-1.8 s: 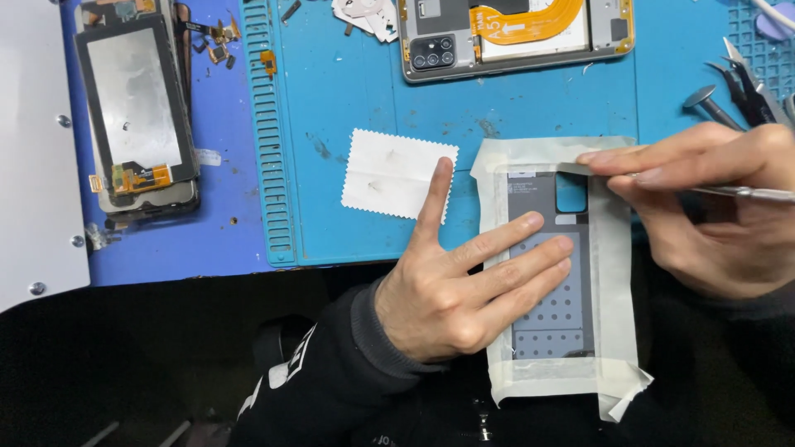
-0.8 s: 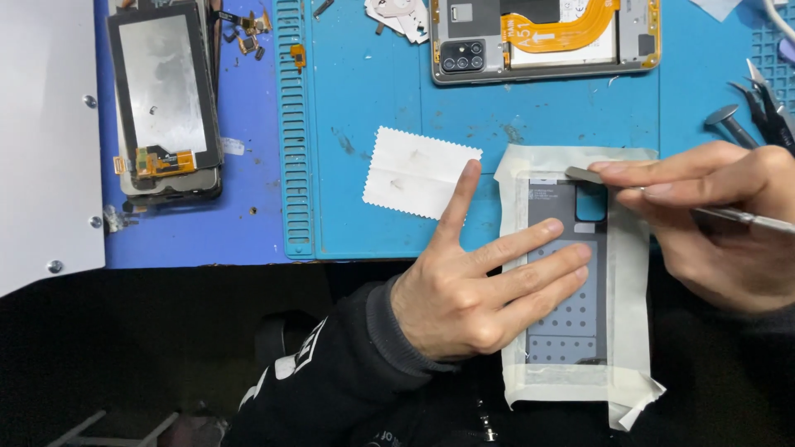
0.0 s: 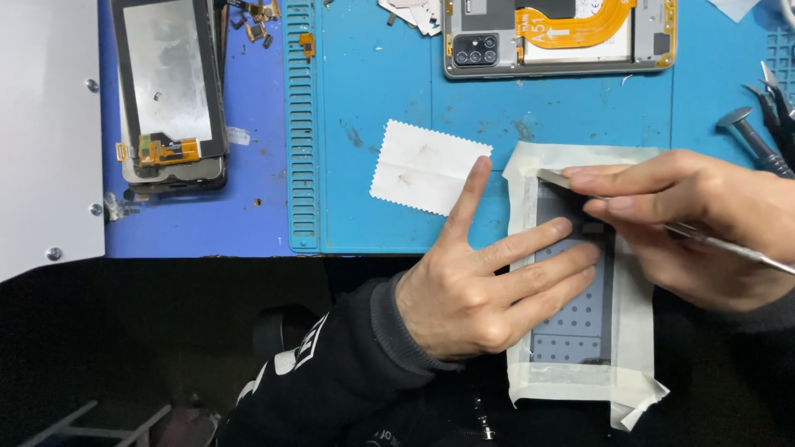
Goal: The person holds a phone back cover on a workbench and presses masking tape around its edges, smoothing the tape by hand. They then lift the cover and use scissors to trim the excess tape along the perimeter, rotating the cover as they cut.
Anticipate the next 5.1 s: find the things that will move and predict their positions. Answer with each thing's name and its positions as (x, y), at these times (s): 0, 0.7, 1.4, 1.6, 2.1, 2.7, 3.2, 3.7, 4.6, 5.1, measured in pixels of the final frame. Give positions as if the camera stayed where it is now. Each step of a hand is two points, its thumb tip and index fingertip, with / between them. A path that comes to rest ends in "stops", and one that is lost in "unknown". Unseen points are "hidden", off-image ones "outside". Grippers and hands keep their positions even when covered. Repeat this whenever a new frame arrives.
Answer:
phone back cover edged with masking tape: (573, 269) (573, 273) (578, 273) (578, 273) (581, 273) (583, 272) (588, 274) (613, 275) (599, 268) (462, 310)
metal pry spatula: (681, 228) (665, 234) (667, 238) (667, 238) (683, 230) (686, 238) outside outside (770, 131) (770, 131)
left hand: (562, 286)/(583, 273) (559, 288)/(585, 273) (560, 286)/(587, 274) (562, 286)/(586, 276) (565, 291)/(589, 278) (566, 287)/(592, 274) (574, 285)/(601, 277) (581, 275)/(608, 272) (583, 355)/(626, 353) (460, 371)/(474, 321)
right hand: (611, 223)/(612, 210) (610, 232)/(579, 217) (604, 222)/(602, 215) (604, 219)/(615, 210) (619, 206)/(640, 212) (632, 217)/(640, 204) (762, 216)/(783, 212) outside (627, 326)/(620, 262) (550, 358)/(543, 307)

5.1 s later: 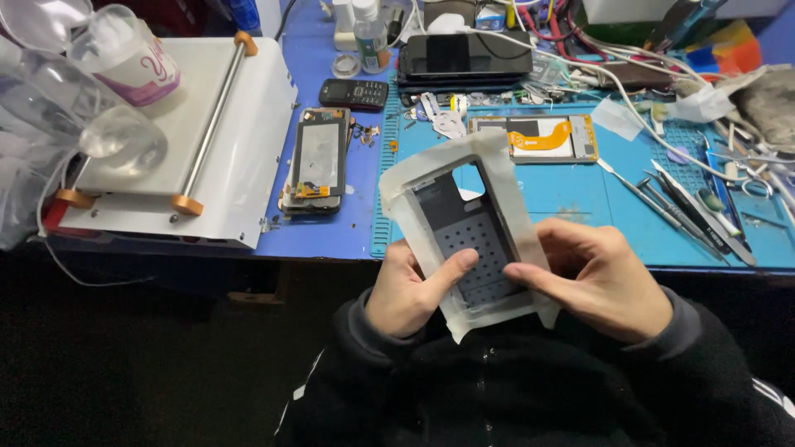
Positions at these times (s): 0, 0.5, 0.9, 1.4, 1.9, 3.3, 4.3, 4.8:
phone back cover edged with masking tape: (470, 236) (445, 207) (463, 210) (448, 219) (457, 233) (455, 212) stops
small metal scissors: (740, 173) (740, 173) (740, 173) (740, 173) (740, 173) hidden (567, 249) (568, 249)
left hand: (470, 261)/(476, 242) (457, 227)/(458, 220) (476, 227)/(474, 209) (483, 245)/(485, 231) (498, 260)/(500, 241) (494, 242)/(496, 225) (493, 245)/(496, 226) (495, 248)/(498, 231)
right hand: (522, 269)/(513, 242) (629, 248)/(598, 242) (548, 250)/(547, 233) (555, 223)/(547, 218) (558, 218)/(555, 217) unknown

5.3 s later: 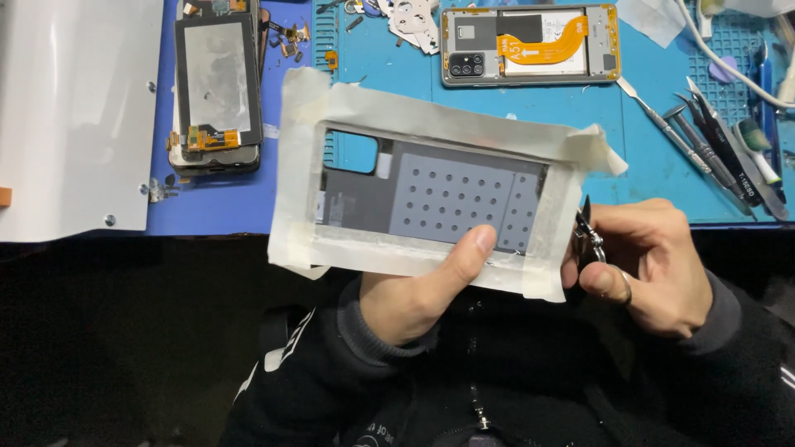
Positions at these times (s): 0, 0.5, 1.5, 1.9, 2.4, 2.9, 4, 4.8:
small metal scissors: (591, 240) (618, 239) (583, 224) (584, 226) (590, 232) (599, 246) (607, 269) (598, 250)
left hand: (486, 242)/(499, 215) (484, 247)/(489, 218) (487, 248)/(495, 212) (485, 249)/(493, 210) (480, 249)/(487, 210) (481, 255)/(483, 211) (479, 252)/(482, 209) (484, 258)/(491, 216)
right hand: (587, 279)/(566, 259) (615, 279)/(609, 268) (562, 252)/(565, 246) (561, 259)/(569, 244) (567, 271)/(587, 258) (577, 286)/(579, 250) (592, 315)/(579, 277) (581, 291)/(578, 243)

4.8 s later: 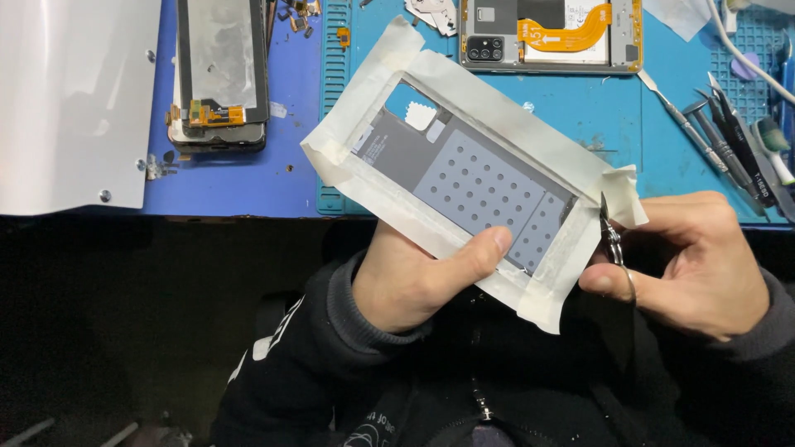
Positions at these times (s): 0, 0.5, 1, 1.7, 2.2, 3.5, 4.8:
phone back cover edged with masking tape: (462, 176) (460, 179) (461, 179) (469, 144) (445, 122) (469, 126) (475, 134)
small metal scissors: (612, 241) (616, 245) (618, 246) (605, 257) (589, 314) (578, 254) (590, 249)
left hand: (502, 243)/(510, 199) (502, 249)/(509, 200) (497, 247)/(505, 198) (484, 222)/(480, 161) (463, 209)/(429, 127) (479, 212)/(444, 115) (482, 220)/(453, 121)
right hand: (591, 282)/(589, 233) (590, 284)/(594, 224) (595, 293)/(601, 241) (580, 293)/(590, 264) (592, 364)/(582, 322) (553, 287)/(560, 242) (567, 291)/(570, 255)

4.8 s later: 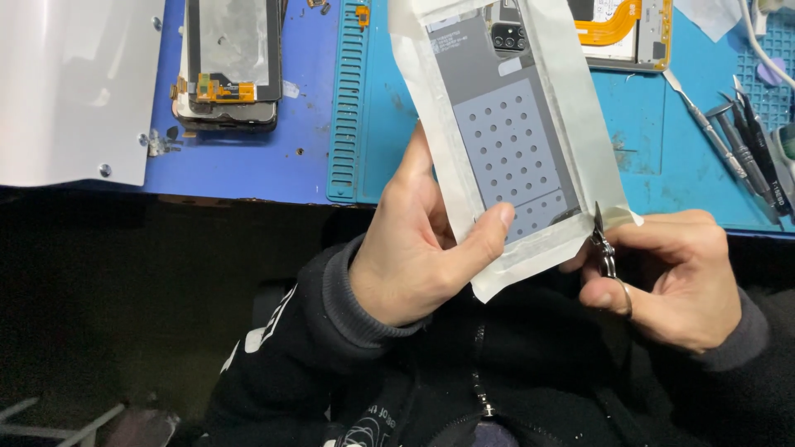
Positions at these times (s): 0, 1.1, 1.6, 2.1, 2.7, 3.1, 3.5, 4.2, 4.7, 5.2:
phone back cover edged with masking tape: (503, 127) (500, 123) (494, 114) (491, 117) (509, 126) (511, 125) (510, 122) (529, 128) (538, 130) (523, 114)
small metal scissors: (605, 252) (609, 238) (614, 255) (658, 260) (616, 236) (623, 236) (620, 232) (638, 260) (645, 261) (666, 275)
left hand: (505, 217)/(479, 112) (511, 215)/(464, 110) (509, 216)/(467, 120) (506, 218)/(467, 114) (517, 230)/(478, 123) (518, 230)/(479, 120) (518, 228)/(479, 117) (526, 239)/(486, 112) (521, 240)/(488, 116) (523, 229)/(481, 104)
right hand: (580, 294)/(583, 257) (566, 268)/(587, 231) (590, 296)/(590, 258) (652, 319)/(629, 285) (588, 279)/(595, 236) (585, 275)/(607, 237) (585, 279)/(601, 244) (609, 309)/(606, 202) (606, 300)/(615, 194) (671, 350)/(618, 285)

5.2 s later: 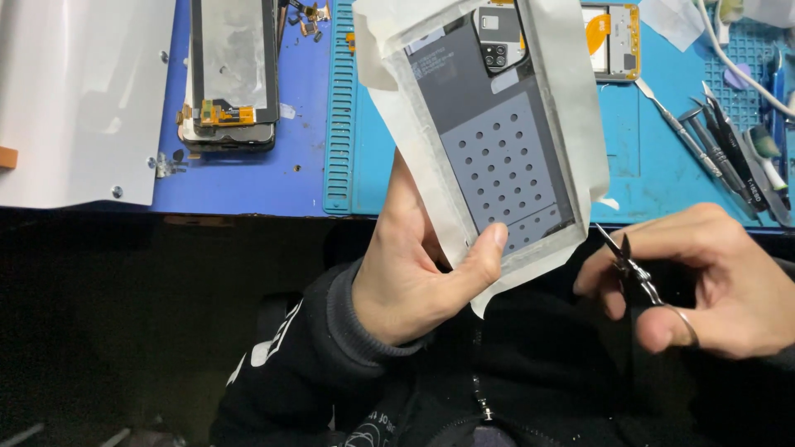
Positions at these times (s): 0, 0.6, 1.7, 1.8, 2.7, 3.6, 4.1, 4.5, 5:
phone back cover edged with masking tape: (489, 133) (506, 153) (511, 152) (515, 153) (481, 127) (521, 150) (519, 148) (539, 174) (509, 146)
small metal scissors: (640, 276) (612, 239) (616, 250) (622, 255) (689, 229) (608, 227) (616, 220) (636, 249) (687, 212)
left hand: (498, 239)/(451, 125) (511, 248)/(475, 134) (507, 250)/(466, 130) (506, 254)/(471, 130) (489, 229)/(440, 111) (515, 253)/(484, 129) (516, 252)/(481, 122) (505, 263)/(489, 128) (494, 247)/(468, 117)
right hand: (648, 348)/(598, 289) (586, 289)/(608, 238) (594, 302)/(587, 239) (597, 311)/(588, 229) (646, 295)/(630, 237) (575, 277)/(583, 207) (573, 276)/(614, 238) (602, 289)/(606, 178) (649, 267)/(651, 226)

